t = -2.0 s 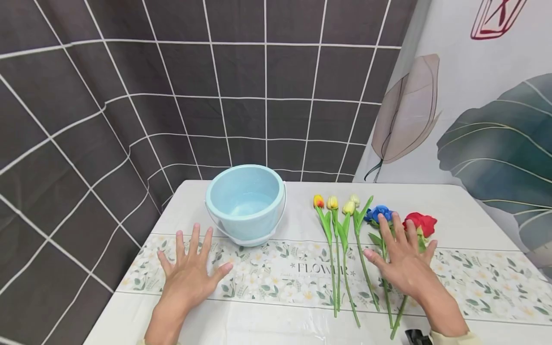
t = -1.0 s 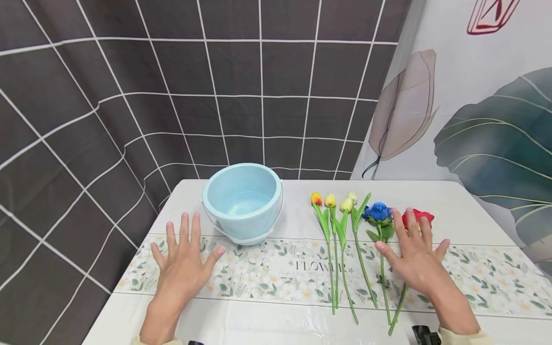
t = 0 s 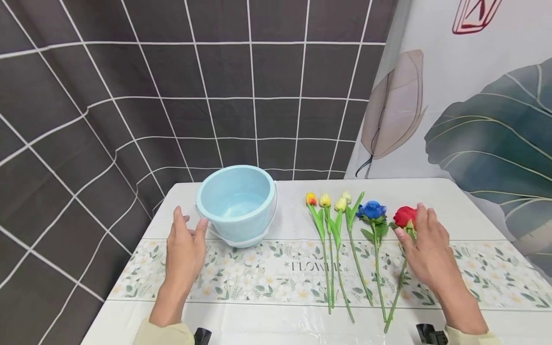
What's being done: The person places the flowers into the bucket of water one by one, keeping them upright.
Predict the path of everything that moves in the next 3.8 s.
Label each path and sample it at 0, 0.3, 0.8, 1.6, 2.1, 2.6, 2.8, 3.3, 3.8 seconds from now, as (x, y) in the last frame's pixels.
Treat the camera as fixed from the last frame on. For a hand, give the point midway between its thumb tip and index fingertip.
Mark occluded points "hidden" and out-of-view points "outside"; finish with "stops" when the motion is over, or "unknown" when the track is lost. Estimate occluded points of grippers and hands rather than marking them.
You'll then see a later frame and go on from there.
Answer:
left hand: (190, 212) (197, 209) (202, 208) stops
right hand: (415, 218) (425, 218) (441, 220) (432, 235) (425, 244) (420, 248) (422, 246) (417, 258) (418, 261)

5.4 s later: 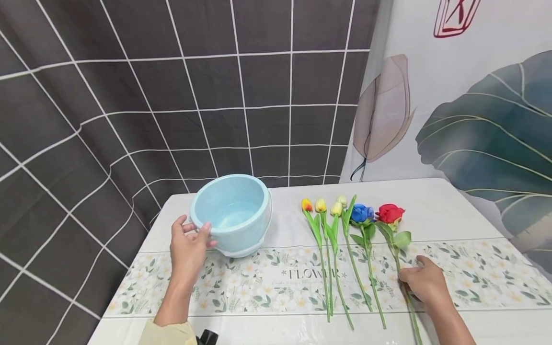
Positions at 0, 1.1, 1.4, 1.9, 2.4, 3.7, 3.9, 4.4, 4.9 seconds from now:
red rose: (396, 253) (392, 247) (394, 237) (392, 218) (384, 196) (346, 156) (336, 152) (302, 135) (275, 134)
right hand: (419, 267) (392, 255) (393, 245) (391, 229) (383, 209) (345, 169) (334, 165) (299, 149) (270, 148)

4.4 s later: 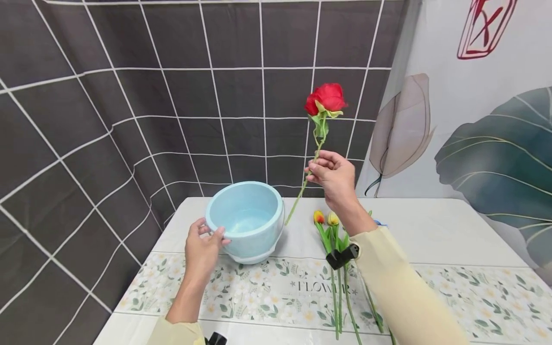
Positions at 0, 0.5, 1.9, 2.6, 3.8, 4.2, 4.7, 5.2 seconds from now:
red rose: (319, 146) (292, 143) (262, 187) stops
right hand: (315, 159) (286, 156) (256, 201) (270, 184) (395, 213) (411, 245) (406, 265) (393, 269)

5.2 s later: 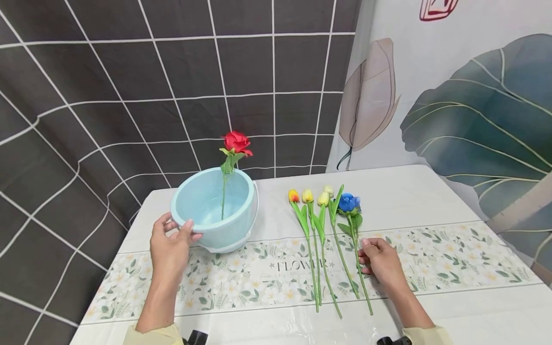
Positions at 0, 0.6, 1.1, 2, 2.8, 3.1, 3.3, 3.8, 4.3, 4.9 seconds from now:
blue rose: (354, 231) (354, 231) (353, 232) (354, 233) (362, 217) (364, 211) (359, 201) (343, 182) (320, 154) (288, 126)
right hand: (367, 242) (364, 252) (365, 251) (366, 253) (366, 237) (365, 228) (360, 220) (343, 198) (317, 172) (284, 147)

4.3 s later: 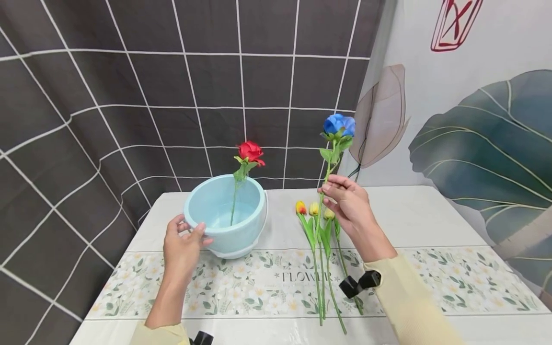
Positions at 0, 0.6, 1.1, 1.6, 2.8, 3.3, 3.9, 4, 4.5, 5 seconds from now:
blue rose: (330, 166) (302, 137) (286, 131) (266, 142) (235, 188) stops
right hand: (328, 183) (297, 157) (279, 150) (260, 163) (242, 190) (280, 179) (334, 189) (340, 192) (373, 226) (365, 245)

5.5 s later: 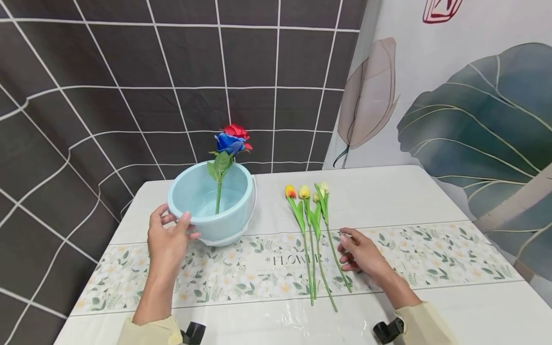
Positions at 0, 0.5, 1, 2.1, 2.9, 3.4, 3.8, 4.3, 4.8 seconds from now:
white tulip: (328, 227) (328, 227) (330, 227) (330, 228) (331, 228) (335, 227) (342, 213) (339, 197) (331, 173)
right hand: (345, 234) (338, 243) (343, 245) (345, 244) (350, 243) (346, 240) (349, 234) (345, 218) (335, 198)

